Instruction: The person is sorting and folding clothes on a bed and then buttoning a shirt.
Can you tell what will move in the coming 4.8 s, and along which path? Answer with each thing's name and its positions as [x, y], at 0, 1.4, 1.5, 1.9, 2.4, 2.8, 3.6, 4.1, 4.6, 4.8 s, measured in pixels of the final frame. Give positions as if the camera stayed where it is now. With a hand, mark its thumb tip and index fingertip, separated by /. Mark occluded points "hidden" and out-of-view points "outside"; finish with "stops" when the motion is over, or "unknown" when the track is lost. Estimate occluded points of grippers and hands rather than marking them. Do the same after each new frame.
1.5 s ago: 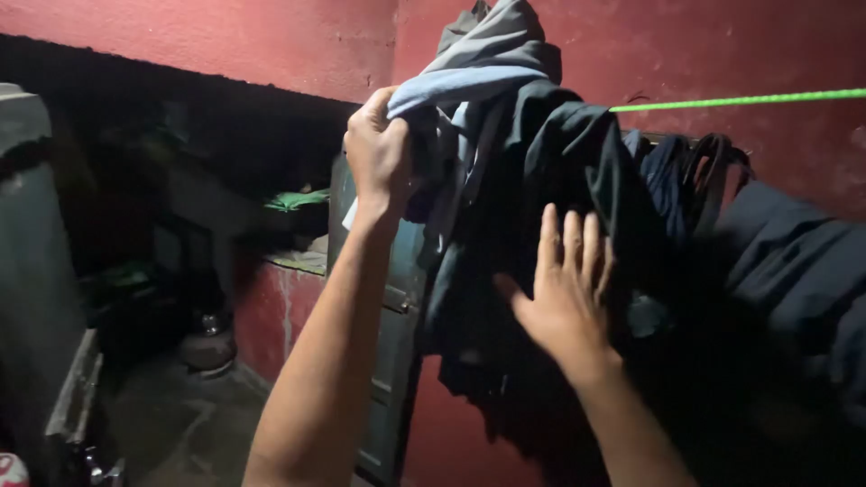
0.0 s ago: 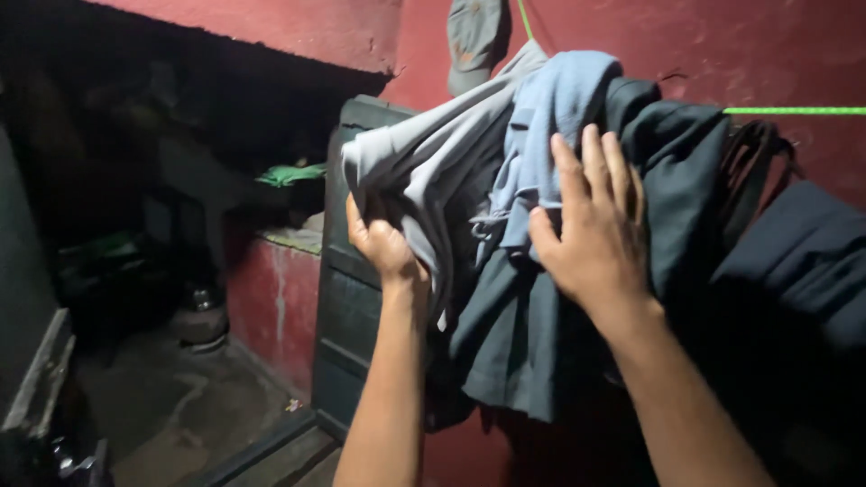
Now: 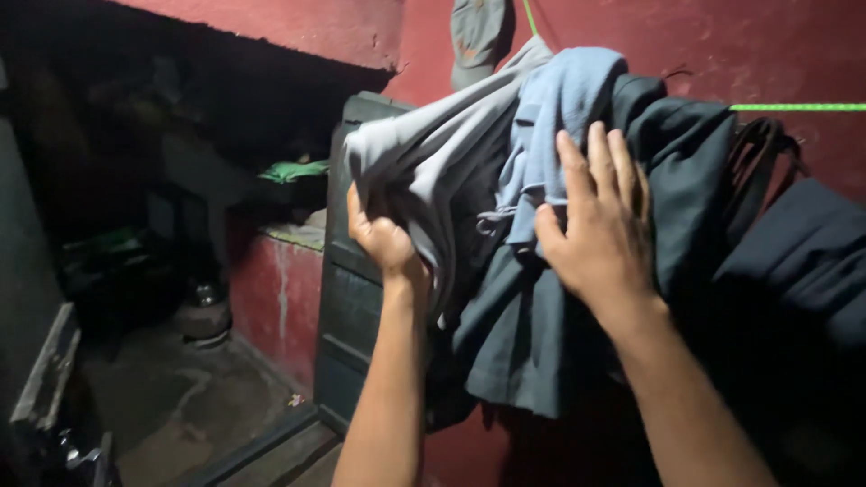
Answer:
light grey sweatpants: [433, 146] [471, 221] [431, 169] [469, 134] [558, 50] [534, 142] [598, 78] [512, 178] stops
light blue garment: [555, 124] [611, 106] [611, 106] [611, 106] [611, 106] [544, 162] [521, 136] [521, 136] hidden hidden
left hand: [380, 187]/[375, 163] [510, 186]/[496, 139] [509, 160]/[498, 120] [490, 125]/[487, 104] [569, 83]/[567, 75] [524, 107]/[503, 79] [657, 62]/[661, 41] [554, 251]/[562, 213] outside outside
right hand: [544, 209]/[565, 134] [534, 138]/[518, 126] [526, 157]/[533, 104] [512, 192]/[531, 104] [499, 177]/[500, 171] [578, 97]/[589, 51] [733, 84]/[765, 54] [527, 343]/[561, 268] outside outside

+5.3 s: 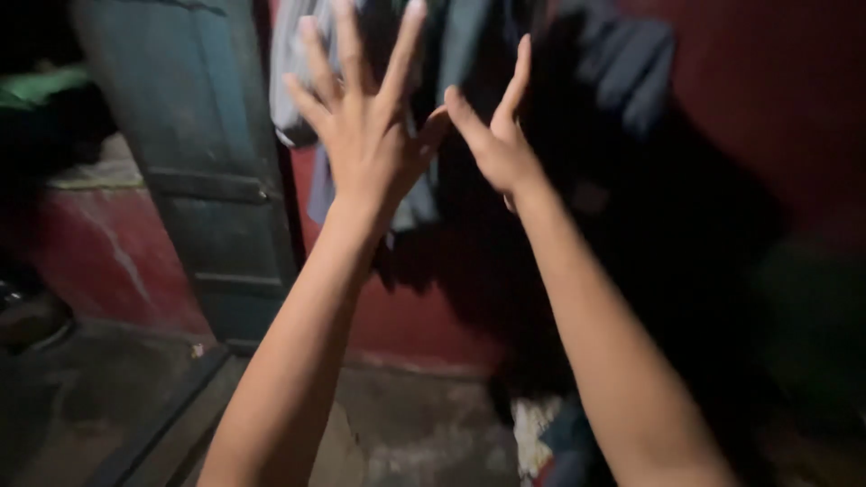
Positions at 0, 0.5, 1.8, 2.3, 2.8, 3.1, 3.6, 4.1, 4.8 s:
dark green shirt: [453, 68] [382, 59] [345, 38] [345, 38] [345, 38] hidden hidden hidden hidden
slate grey trousers: [620, 65] [620, 65] [620, 65] [582, 62] [540, 22] [577, 179] [499, 230] hidden hidden
left hand: [446, 107]/[413, 13] outside [482, 120]/[485, 88] [589, 106]/[609, 47] [522, 61]/[537, 20] [576, 244]/[570, 206] [541, 394]/[542, 361] outside/[590, 481] outside
right hand: [461, 90]/[529, 46] outside [557, 82]/[627, 68] [613, 62]/[622, 45] [537, 36]/[547, 18] [573, 208]/[594, 182] [547, 397]/[555, 360] outside outside

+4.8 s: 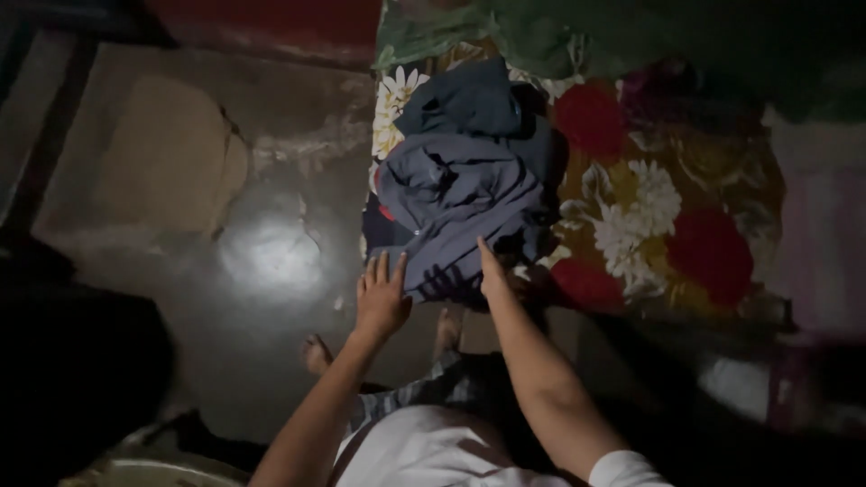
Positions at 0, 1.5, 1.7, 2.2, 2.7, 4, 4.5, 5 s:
blue-grey button-up shirt: [460, 210] [490, 284] [459, 286] [397, 249] [395, 210] [728, 171] [629, 189] [515, 216]
dark teal garment: [471, 101] [471, 101] [471, 101] [471, 101] [477, 95] outside [739, 210] [739, 210]
left hand: [406, 294]/[399, 249] [436, 288]/[423, 276] [428, 281]/[417, 266] [381, 249]/[367, 232] [427, 175]/[421, 199] [784, 223]/[765, 223] [599, 203]/[578, 194] [503, 259]/[487, 241]
right hand: [464, 235]/[482, 235] [498, 356]/[499, 340] [544, 354]/[527, 343] [440, 184]/[448, 141] [474, 106]/[507, 56] [816, 205]/[781, 200] [672, 197]/[678, 185] [488, 180]/[482, 156]

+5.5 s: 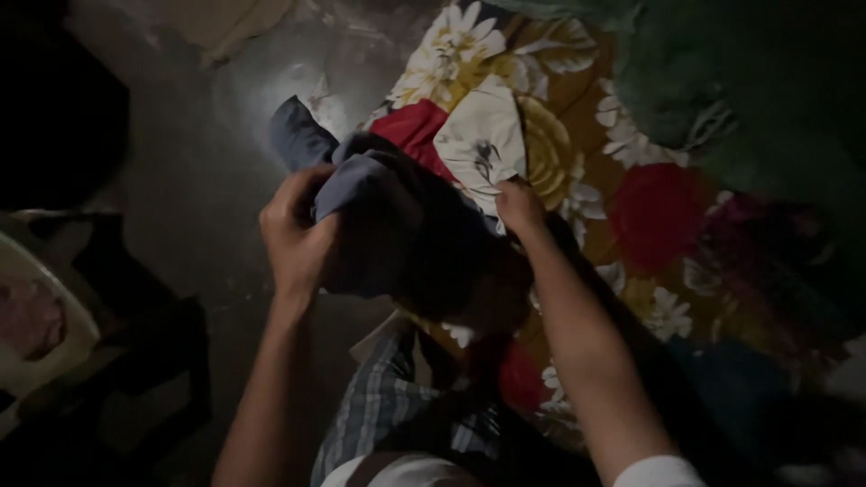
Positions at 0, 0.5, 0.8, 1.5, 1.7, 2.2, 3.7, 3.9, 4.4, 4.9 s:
blue-grey button-up shirt: [363, 210] [442, 240] [518, 302] [491, 335] [491, 347] [347, 275] outside outside outside outside
cream garment: [484, 142] [653, 292] [677, 308] [610, 341] [610, 341] [610, 341] hidden hidden hidden hidden
left hand: [326, 206]/[327, 169] [424, 232]/[432, 195] [568, 318]/[585, 280] [455, 359]/[425, 332] [474, 332]/[469, 292] [295, 291]/[243, 245] outside outside outside outside
right hand: [501, 192]/[499, 184] [778, 407]/[764, 405] [663, 344]/[671, 322] [517, 334]/[508, 296] [507, 349]/[574, 333] [384, 235]/[367, 228] outside outside outside outside

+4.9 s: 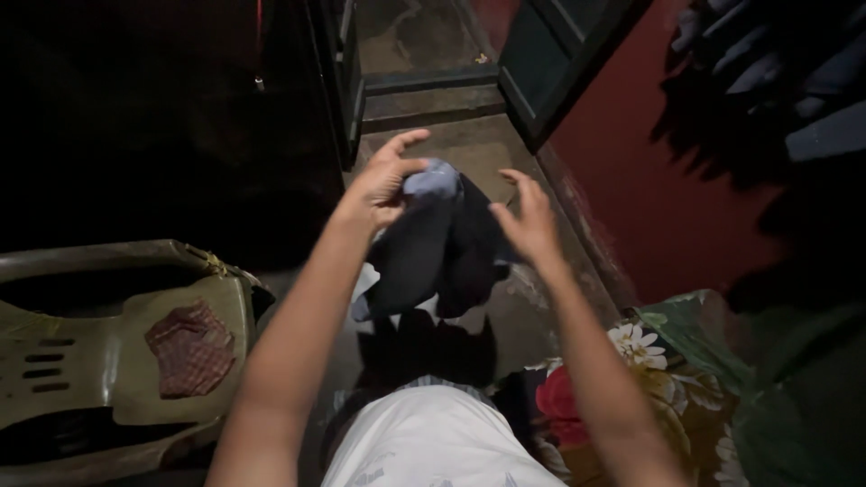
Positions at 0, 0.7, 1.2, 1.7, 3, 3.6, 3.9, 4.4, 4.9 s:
blue-grey button-up shirt: [430, 243] [426, 237] [376, 204] [405, 131] [423, 77] [378, 81] [378, 119] [391, 131] [397, 143]
left hand: [427, 164]/[427, 133] [412, 133]/[430, 98] [336, 101]/[344, 78] [405, 104]/[402, 84] [417, 83]/[418, 65] [384, 69]/[378, 50] [395, 70]/[398, 74] [402, 100]/[395, 100] [353, 101]/[350, 102]
right hand: [502, 203]/[505, 172] [445, 209]/[436, 183] [431, 151]/[435, 139] [435, 107]/[429, 108] [455, 27]/[439, 26] [415, 37]/[407, 15] [381, 110]/[395, 74] [417, 111]/[402, 110] [435, 110]/[428, 119]

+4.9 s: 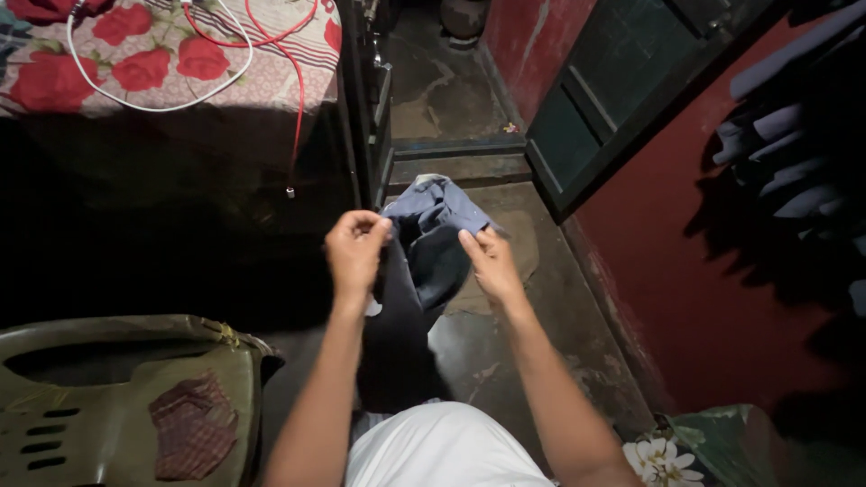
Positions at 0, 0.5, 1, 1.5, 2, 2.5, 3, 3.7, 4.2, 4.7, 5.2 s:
blue-grey button-up shirt: [426, 264] [428, 278] [428, 279] [439, 275] [431, 273] [425, 284] [438, 284] [442, 318] [444, 322] [453, 303] [455, 310]
left hand: [385, 222]/[381, 223] [435, 234]/[424, 237] [431, 243]/[430, 241] [442, 240]/[423, 248] [427, 237]/[414, 245] [431, 243]/[422, 242] [432, 251]/[416, 250] [441, 269]/[434, 251] [438, 276]/[431, 264] [453, 273]/[454, 267] [440, 267]/[449, 269]
right hand: [467, 234]/[459, 239] [451, 236]/[444, 229] [450, 241]/[444, 238] [452, 240]/[450, 240] [447, 243]/[444, 230] [442, 246]/[448, 237] [447, 254]/[461, 242] [456, 273]/[449, 262] [452, 274]/[451, 272] [461, 262]/[460, 267] [455, 270]/[458, 263]

